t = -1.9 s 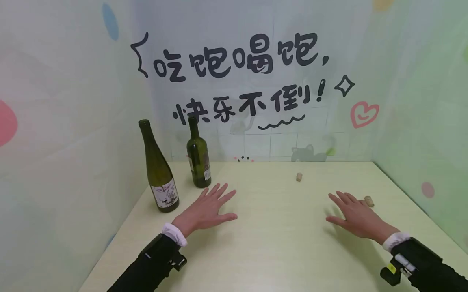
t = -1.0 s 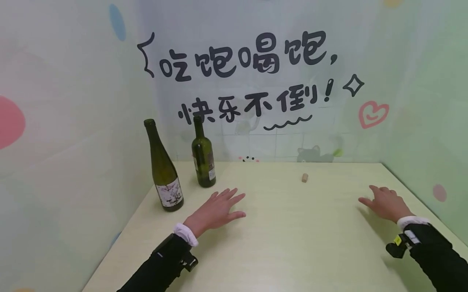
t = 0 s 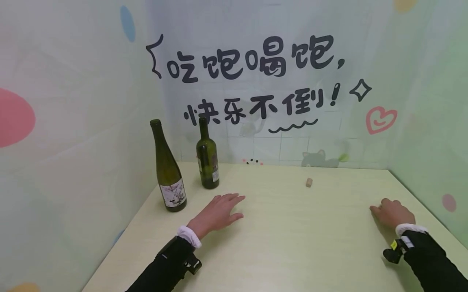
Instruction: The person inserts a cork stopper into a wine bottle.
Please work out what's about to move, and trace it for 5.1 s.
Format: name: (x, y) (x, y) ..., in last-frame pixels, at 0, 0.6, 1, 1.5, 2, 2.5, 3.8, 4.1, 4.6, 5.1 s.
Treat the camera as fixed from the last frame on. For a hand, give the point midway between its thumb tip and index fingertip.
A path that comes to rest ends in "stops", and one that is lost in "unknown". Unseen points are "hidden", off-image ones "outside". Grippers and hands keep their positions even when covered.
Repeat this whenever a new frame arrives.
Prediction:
dark green wine bottle with rounded shoulders: (208, 159) (208, 159) (208, 159) (208, 159) (208, 159) (208, 159) (211, 159) (213, 161) (220, 167) (233, 175)
left hand: (241, 203) (227, 184) (214, 166) (201, 146) (200, 135) (201, 132) (208, 137) (210, 139) (220, 145) (233, 154)
right hand: (369, 207) (370, 208) (367, 205) (360, 194) (345, 187) (335, 184) (352, 183) (354, 184) (353, 184) (345, 183)

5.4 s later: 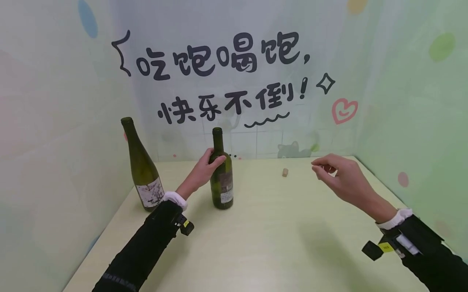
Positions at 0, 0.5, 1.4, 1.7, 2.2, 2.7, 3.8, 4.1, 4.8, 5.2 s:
dark green wine bottle with rounded shoulders: (221, 174) (239, 183) (262, 202) (265, 207) stops
tan cork stopper: hidden hidden (282, 149) (274, 146) (269, 149) stops
left hand: (221, 153) (239, 161) (263, 182) (265, 186) stops
right hand: (307, 168) (300, 164) (275, 147) (267, 142) (261, 142) (259, 144) (260, 151) stops

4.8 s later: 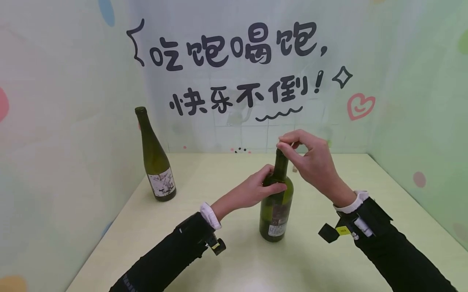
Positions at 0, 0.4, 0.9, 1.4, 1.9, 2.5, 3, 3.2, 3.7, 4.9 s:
dark green wine bottle with rounded shoulders: (276, 200) (277, 200) (278, 201) (278, 201) (278, 201) (278, 201) (278, 201) (278, 201) (281, 201) (329, 181)
tan cork stopper: (282, 144) (283, 143) (283, 144) (284, 143) (285, 143) (284, 145) (284, 145) (284, 145) (287, 145) (342, 130)
left hand: (278, 181) (278, 180) (279, 181) (280, 179) (280, 179) (254, 169) (223, 177) (213, 180) (203, 189) (207, 191)
right hand: (275, 145) (274, 144) (275, 145) (276, 145) (278, 144) (273, 168) (270, 180) (269, 185) (272, 187) (322, 168)

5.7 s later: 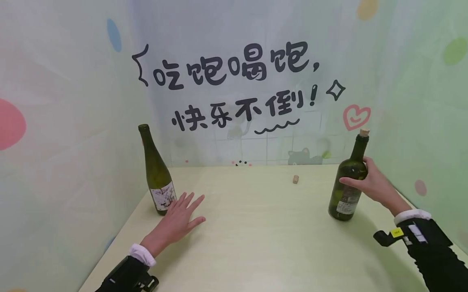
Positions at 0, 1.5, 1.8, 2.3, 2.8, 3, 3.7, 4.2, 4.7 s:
dark green wine bottle with rounded shoulders: (350, 182) (378, 170) stops
tan cork stopper: (364, 132) (396, 123) stops
right hand: (343, 168) (370, 157) (372, 157) (372, 156) (372, 144) (362, 141) (326, 147) (316, 159) (307, 166)

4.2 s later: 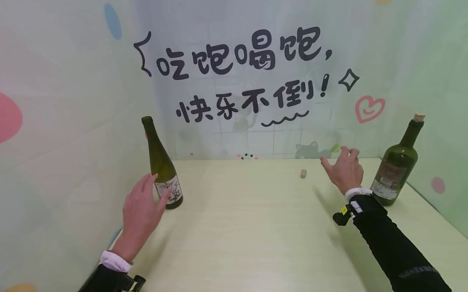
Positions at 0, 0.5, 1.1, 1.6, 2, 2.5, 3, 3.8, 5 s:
tapered green wine bottle with floral label: (162, 167) (162, 167) (162, 167) (162, 167) (162, 167) (162, 167) (162, 166) (167, 165) (210, 167)
tan cork stopper: (303, 174) (303, 174) hidden hidden hidden hidden hidden (279, 171) (296, 172)
left hand: (163, 181) (153, 176) (147, 176) (146, 173) (147, 168) (152, 165) (156, 160) (160, 159) (206, 162)
right hand: (326, 154) (316, 161) (298, 167) (289, 173) (285, 175) (275, 174) (269, 173) (272, 170) (288, 167)

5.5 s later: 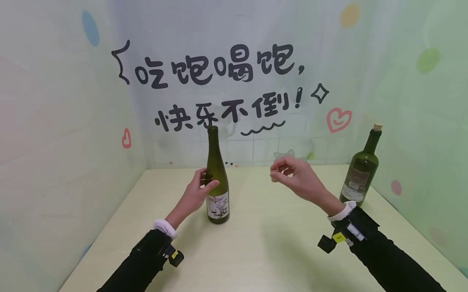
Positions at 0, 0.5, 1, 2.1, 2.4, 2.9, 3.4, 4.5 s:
tapered green wine bottle with floral label: (216, 179) (240, 189) (256, 197) (266, 212) stops
tan cork stopper: (274, 177) (270, 173) (275, 158) (273, 143) (273, 145) stops
left hand: (212, 174) (234, 183) (251, 191) (262, 206) stops
right hand: (267, 172) (265, 168) (269, 154) (268, 140) (266, 142) (266, 144) (264, 147) (266, 151)

